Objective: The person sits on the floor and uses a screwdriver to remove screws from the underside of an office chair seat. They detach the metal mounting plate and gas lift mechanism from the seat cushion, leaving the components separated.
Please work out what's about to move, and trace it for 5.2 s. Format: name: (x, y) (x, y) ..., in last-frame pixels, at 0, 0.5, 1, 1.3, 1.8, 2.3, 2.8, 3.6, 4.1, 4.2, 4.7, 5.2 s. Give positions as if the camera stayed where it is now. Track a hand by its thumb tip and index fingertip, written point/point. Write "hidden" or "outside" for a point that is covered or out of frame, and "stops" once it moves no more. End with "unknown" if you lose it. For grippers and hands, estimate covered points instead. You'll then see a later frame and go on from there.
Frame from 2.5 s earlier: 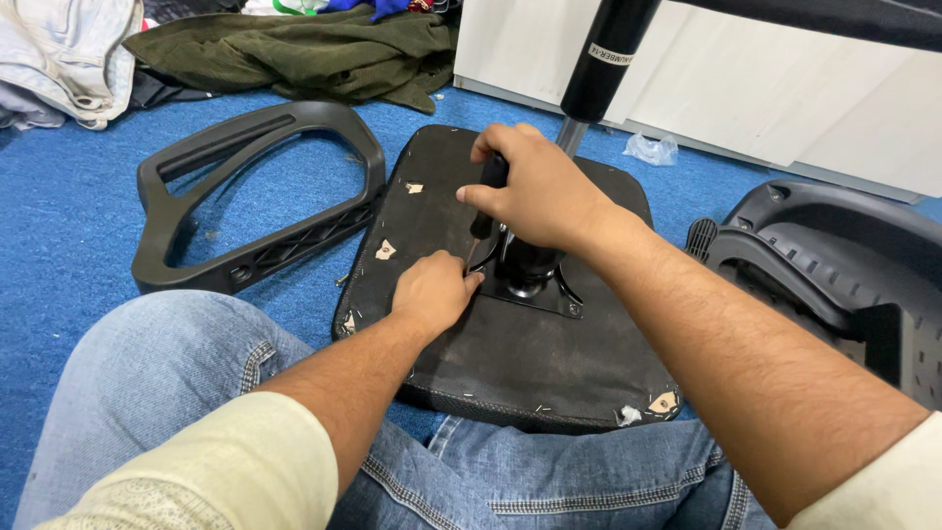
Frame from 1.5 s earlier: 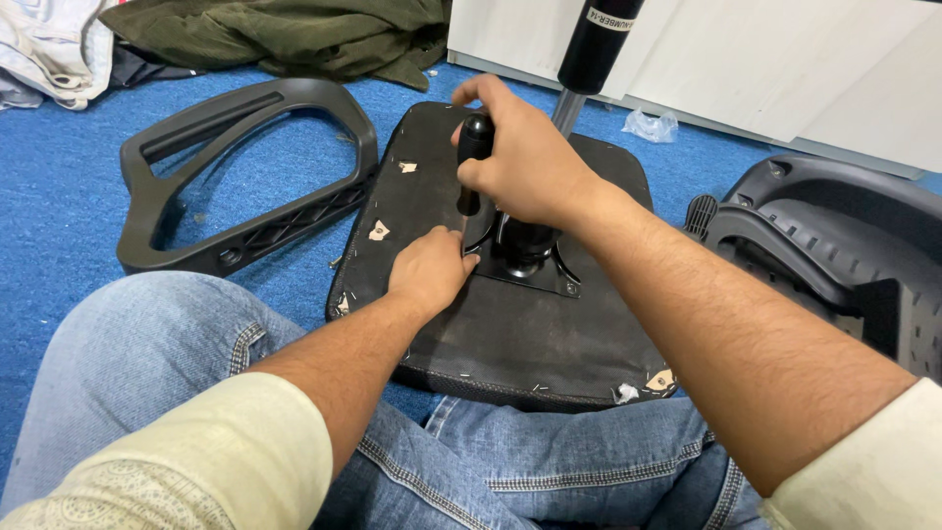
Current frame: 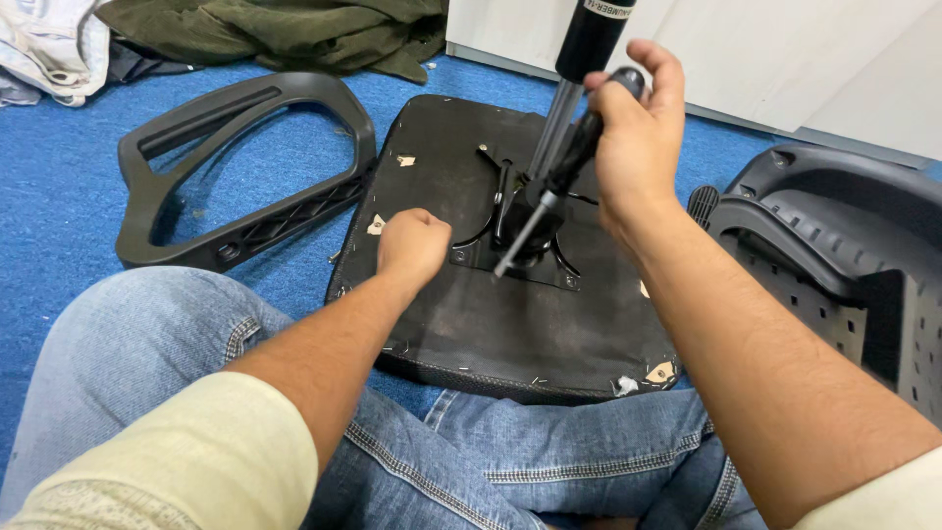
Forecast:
black-handled screwdriver: (567, 169) (590, 350) (616, 365) (680, 372) (721, 383) (713, 392) (705, 400) (711, 395) (686, 361) (685, 355) (631, 388) (693, 418)
black office chair seat with gas lift and base: (503, 250) (503, 250) (503, 250) (512, 248) (513, 244) (516, 253) (510, 247) (501, 239) (502, 240) (502, 236) (500, 234) (502, 218)
left hand: (444, 228)/(442, 237) (406, 230)/(400, 233) (348, 243)/(338, 253) (390, 224)/(362, 237) (405, 232)/(359, 279) (415, 246)/(383, 272) (404, 234)/(388, 243) (395, 222)/(376, 237) (421, 250)/(308, 265) (440, 276)/(324, 290) (410, 268)/(312, 256) (399, 211)/(325, 163)
right hand: (593, 96)/(624, 48) (580, 256)/(569, 256) (575, 283)/(578, 287) (644, 291)/(645, 302) (645, 310)/(659, 335) (637, 321)/(653, 345) (636, 320)/(648, 350) (625, 339)/(658, 360) (624, 289)/(628, 315) (623, 287)/(629, 314) (597, 302)/(595, 328) (625, 337)/(621, 347)

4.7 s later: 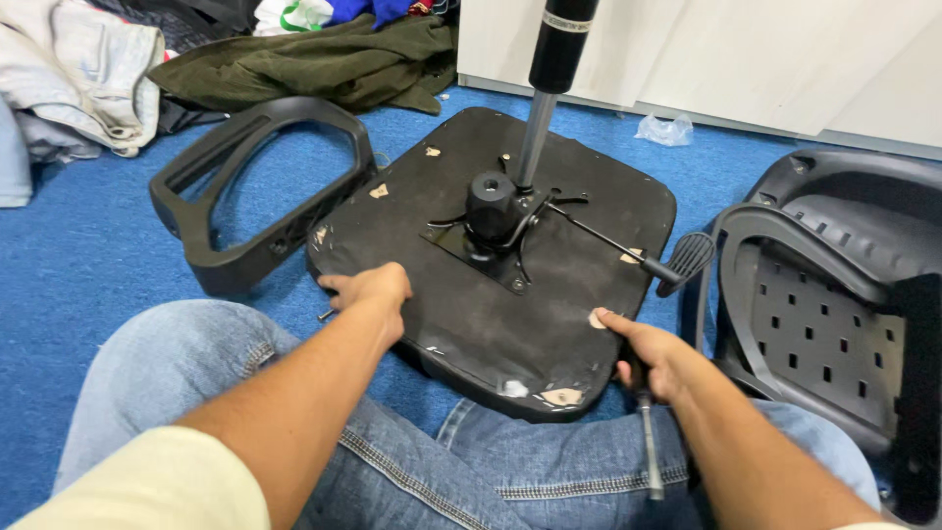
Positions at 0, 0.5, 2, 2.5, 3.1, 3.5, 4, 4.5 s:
black-handled screwdriver: (642, 397) (703, 425) (716, 279) (697, 316) (700, 319) (655, 301) (648, 359) (705, 309)
black office chair seat with gas lift and base: (495, 250) (495, 234) (508, 231) (499, 221) (494, 218) (484, 213) (486, 221) (488, 228)
left hand: (406, 289)/(315, 284) (396, 236)/(324, 196) (468, 402)/(492, 295) (398, 313)/(442, 258) (388, 287)/(353, 260) (430, 287)/(416, 310) (391, 262)/(385, 273) (445, 262)/(441, 300)
right hand: (599, 311)/(600, 337) (626, 343)/(624, 354) (656, 227)/(682, 235) (639, 268)/(659, 290) (621, 276)/(646, 301) (594, 270)/(620, 297) (567, 308)/(596, 352) (632, 273)/(629, 274)

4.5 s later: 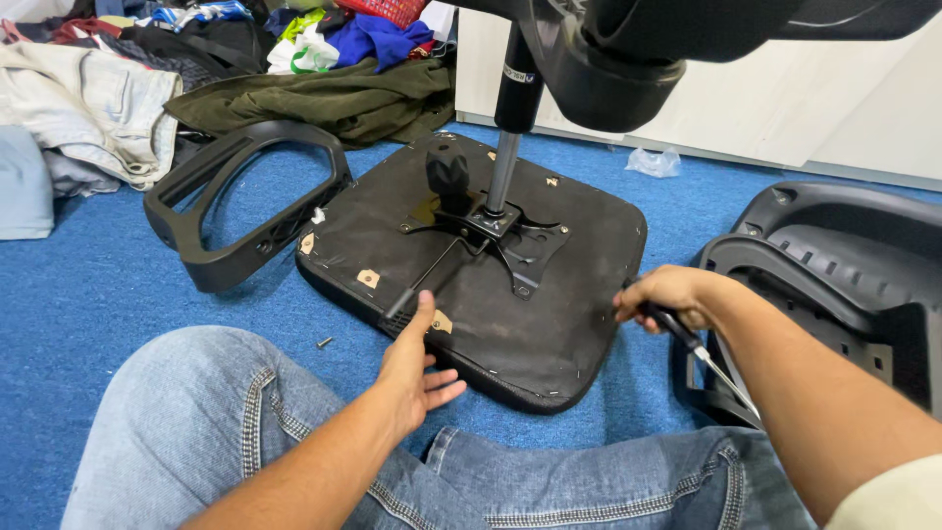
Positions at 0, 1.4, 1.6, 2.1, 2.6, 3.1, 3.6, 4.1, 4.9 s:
black-handled screwdriver: (692, 343) (677, 310) (675, 309) (685, 321) (677, 356) (681, 352) (663, 340) (660, 290) (624, 258)
black office chair seat with gas lift and base: (478, 265) (480, 274) (486, 277) (490, 283) (498, 278) (499, 274) (497, 270) (488, 266) (473, 273)
left hand: (434, 298)/(433, 333) (451, 357)/(395, 330) (452, 361)/(378, 326) (433, 363)/(376, 322) (392, 330)/(376, 297) (378, 309)/(366, 281) (420, 320)/(342, 299) (397, 311)/(333, 281) (663, 207)/(747, 98)
right hand: (619, 307)/(618, 308) (638, 260)/(645, 265) (631, 272)/(644, 263) (641, 274)/(648, 278) (644, 319)/(678, 310) (658, 332)/(670, 350) (621, 311)/(624, 312) (632, 238)/(637, 256) (634, 189)/(614, 161)

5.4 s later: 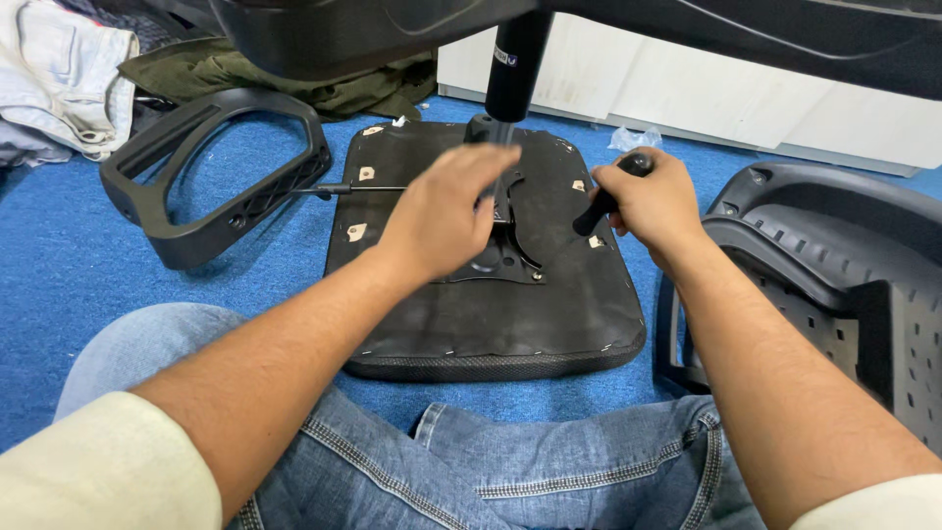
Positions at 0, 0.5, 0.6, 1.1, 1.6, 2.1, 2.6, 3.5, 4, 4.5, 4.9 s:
black-handled screwdriver: (592, 216) (573, 221) (572, 222) (569, 222) (567, 221) (562, 220) (559, 222) (560, 216) (567, 217) stops
left hand: (485, 202)/(512, 152) (465, 341)/(467, 288) (467, 341)/(467, 287) unknown
right hand: (599, 174)/(605, 180) (573, 192)/(591, 175) (573, 194)/(590, 179) (569, 193)/(584, 181) (570, 189)/(586, 179) (561, 186)/(580, 186) (560, 194)/(566, 181) (559, 188)/(566, 142) (556, 180)/(568, 149) (557, 179)/(572, 159) (582, 181)/(581, 147)

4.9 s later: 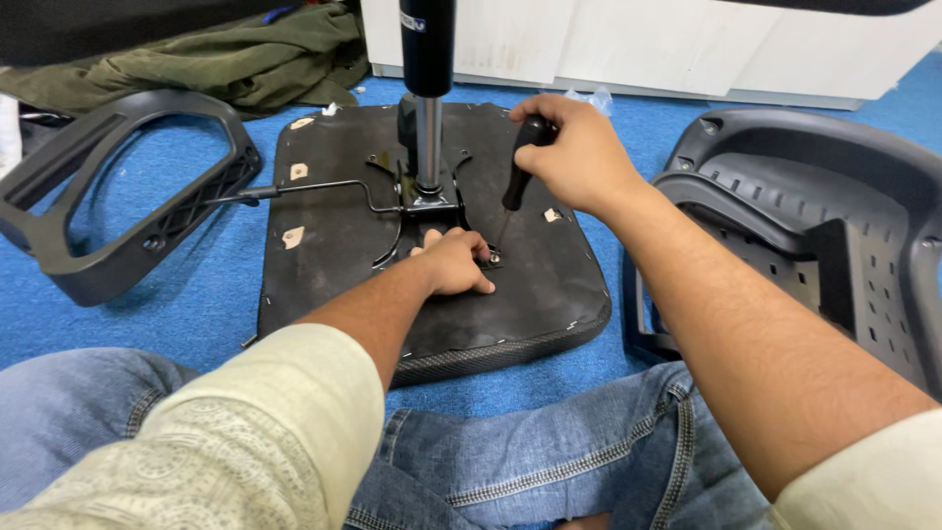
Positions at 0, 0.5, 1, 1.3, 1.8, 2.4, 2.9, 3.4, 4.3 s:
silver mounting screw: (495, 258) (491, 259) (490, 261) (488, 261) (489, 261) (480, 259) (472, 260) stops
right hand: (524, 155)/(519, 118) (511, 151)/(510, 102) (504, 145)/(514, 113) (520, 142)/(521, 113) (521, 141)/(516, 105) (509, 144)/(508, 106) (498, 148)/(507, 115) (516, 142)/(529, 119) (532, 138)/(533, 104)

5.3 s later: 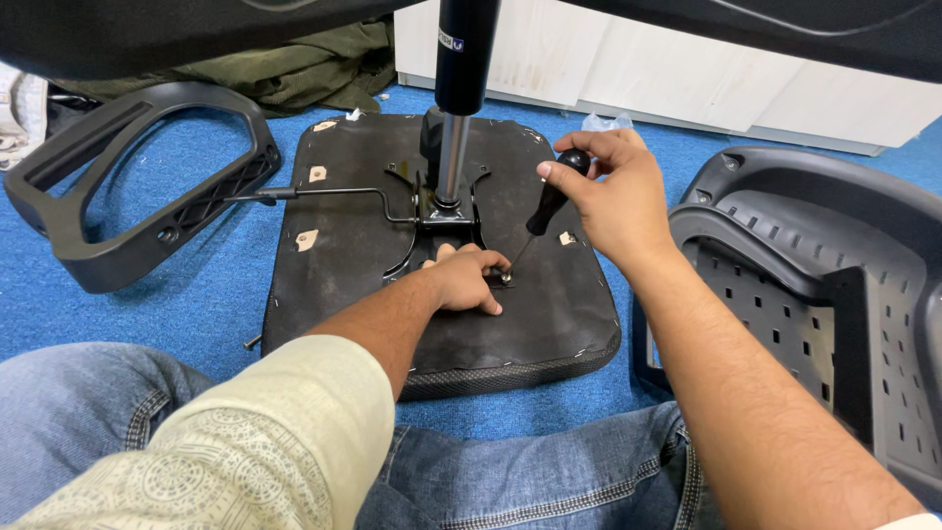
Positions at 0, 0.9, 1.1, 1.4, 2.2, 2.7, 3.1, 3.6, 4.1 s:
right hand: (546, 175)/(562, 148) (560, 177)/(558, 135) (546, 173)/(561, 147) (557, 173)/(564, 130) (542, 182)/(555, 144) (559, 175)/(559, 139) (545, 171)/(554, 130) (542, 171)/(559, 143) (534, 171)/(553, 142)

